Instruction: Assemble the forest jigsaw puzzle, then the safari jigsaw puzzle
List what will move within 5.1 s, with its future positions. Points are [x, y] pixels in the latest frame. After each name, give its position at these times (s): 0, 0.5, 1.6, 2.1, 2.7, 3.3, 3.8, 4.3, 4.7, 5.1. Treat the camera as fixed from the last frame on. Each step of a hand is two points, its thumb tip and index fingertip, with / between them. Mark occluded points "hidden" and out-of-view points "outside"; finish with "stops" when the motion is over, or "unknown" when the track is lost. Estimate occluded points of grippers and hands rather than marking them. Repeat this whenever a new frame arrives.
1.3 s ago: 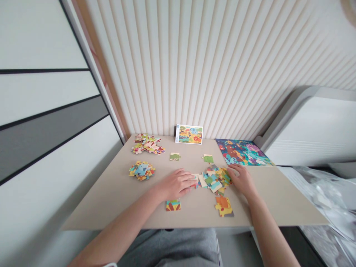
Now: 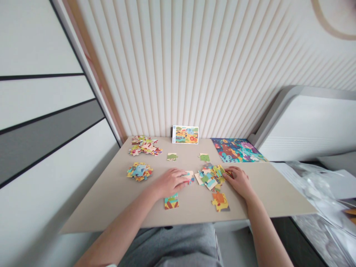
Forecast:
tree trunk puzzle piece: hidden hidden hidden hidden [214, 175] [214, 175] [211, 168] [201, 164] [180, 157] [176, 164]
sky-blue and green puzzle piece: [211, 183] [211, 183] [212, 184] [227, 174] stops
cream and pink rainbow puzzle piece: [189, 177] [188, 178] [187, 177] [186, 178] [187, 177] [186, 178] [193, 173] [197, 178] stops
left hand: [186, 184]/[191, 181] [186, 184]/[186, 173] [185, 183]/[185, 173] [184, 184]/[184, 175] [185, 184]/[184, 175] [185, 184]/[184, 175] [194, 181]/[193, 168] [193, 177]/[194, 167] [175, 159]/[177, 161] [164, 163]/[171, 157]

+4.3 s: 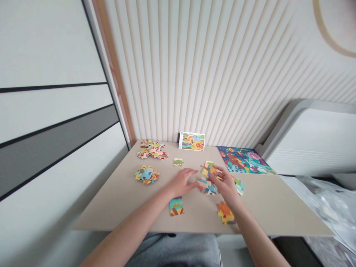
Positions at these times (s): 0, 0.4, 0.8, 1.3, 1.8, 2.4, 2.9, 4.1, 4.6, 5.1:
tree trunk puzzle piece: [208, 171] [187, 162] [182, 170] [179, 172] stops
left hand: [199, 184]/[200, 173] [182, 165]/[183, 167] [170, 167]/[177, 162] [175, 168]/[178, 166] [176, 168]/[178, 166] [175, 167]/[178, 165] [174, 168]/[178, 166] [180, 181]/[183, 178] [173, 212]/[181, 208] [173, 213]/[180, 207]

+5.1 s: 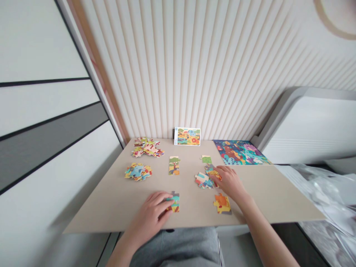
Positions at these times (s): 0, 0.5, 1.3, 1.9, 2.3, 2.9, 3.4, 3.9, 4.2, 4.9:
orange, blue and gray puzzle piece: [215, 173] [216, 173] [214, 167] [176, 177] [175, 179] [173, 180] stops
left hand: [169, 210]/[176, 204] [169, 210]/[177, 204] [169, 210]/[177, 204] [170, 211]/[177, 203] [163, 187]/[171, 182] [170, 174]/[174, 168] stops
right hand: [214, 175]/[214, 171] [216, 174]/[215, 167] [215, 169]/[214, 161] [180, 176]/[176, 172] [180, 186]/[175, 178] [179, 187]/[174, 184] [178, 193]/[174, 189] [179, 211]/[172, 204] [181, 204]/[173, 197] [179, 204]/[171, 199]

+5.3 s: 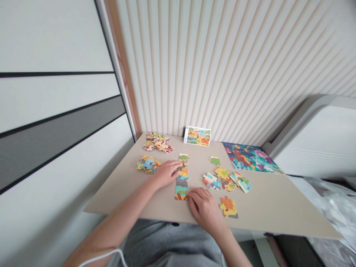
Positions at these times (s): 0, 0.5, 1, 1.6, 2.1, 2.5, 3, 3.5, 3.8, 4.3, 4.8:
sky-blue and green puzzle piece: [244, 184] [244, 184] [244, 184] [244, 184] [244, 184] [244, 184] [244, 184] [252, 189] [247, 186] [243, 187] [241, 186]
right hand: [192, 200]/[187, 199] [192, 199]/[187, 198] [192, 200]/[186, 199] [192, 200]/[186, 199] [192, 200]/[187, 199] [211, 193]/[206, 189] [240, 186]/[248, 176] [253, 183]/[252, 183] [252, 185]/[254, 177] [249, 185]/[246, 180] [244, 187]/[245, 178]

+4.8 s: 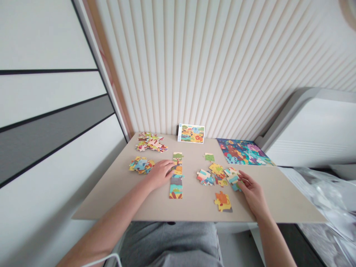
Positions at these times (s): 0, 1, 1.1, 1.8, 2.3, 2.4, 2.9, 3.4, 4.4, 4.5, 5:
sky-blue and green puzzle piece: [234, 180] [222, 164] [215, 160] [187, 154] [187, 156] [187, 156] [209, 144] [248, 173] stops
green treetop and sky puzzle piece: [230, 172] [230, 172] [230, 172] [230, 172] [230, 172] [230, 172] [230, 172] [230, 172] [233, 161] [224, 158] [187, 155]
left hand: [173, 171]/[178, 166] [173, 171]/[178, 166] [173, 171]/[178, 166] [173, 171]/[177, 166] [173, 171]/[177, 166] [173, 171]/[177, 166] [173, 171]/[178, 166] [173, 170]/[178, 166] [173, 170]/[178, 166] [173, 170]/[178, 167] [177, 160]/[176, 164]
right hand: [238, 181]/[239, 172] [218, 163]/[221, 160] [212, 160]/[214, 158] [191, 156]/[190, 150] [191, 157]/[189, 153] [191, 157]/[189, 153] [213, 143]/[211, 141] [253, 171]/[252, 169] [236, 162]/[235, 164] [226, 160]/[225, 156] [189, 156]/[188, 151]

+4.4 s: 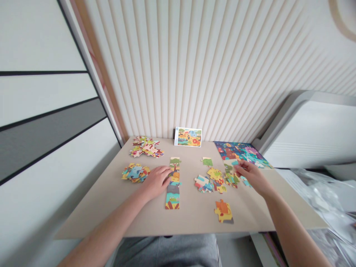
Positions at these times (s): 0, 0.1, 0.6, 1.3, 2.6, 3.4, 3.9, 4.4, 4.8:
green treetop and sky puzzle piece: [231, 166] [223, 163] [184, 160] stops
cream and pink rainbow puzzle piece: [201, 182] [201, 182] [201, 182] [201, 182] [201, 182] [201, 179] [205, 173] [191, 161] [189, 162]
left hand: [170, 177]/[175, 172] [170, 177]/[175, 173] [174, 166]/[173, 170] [176, 168]/[181, 164] stops
right hand: [235, 168]/[234, 169] [224, 165]/[223, 161] [186, 161]/[185, 155] [185, 161]/[185, 160] [212, 176]/[209, 173] [204, 181]/[202, 176] [210, 167]/[208, 169] [195, 156]/[194, 156] [194, 158]/[193, 158]

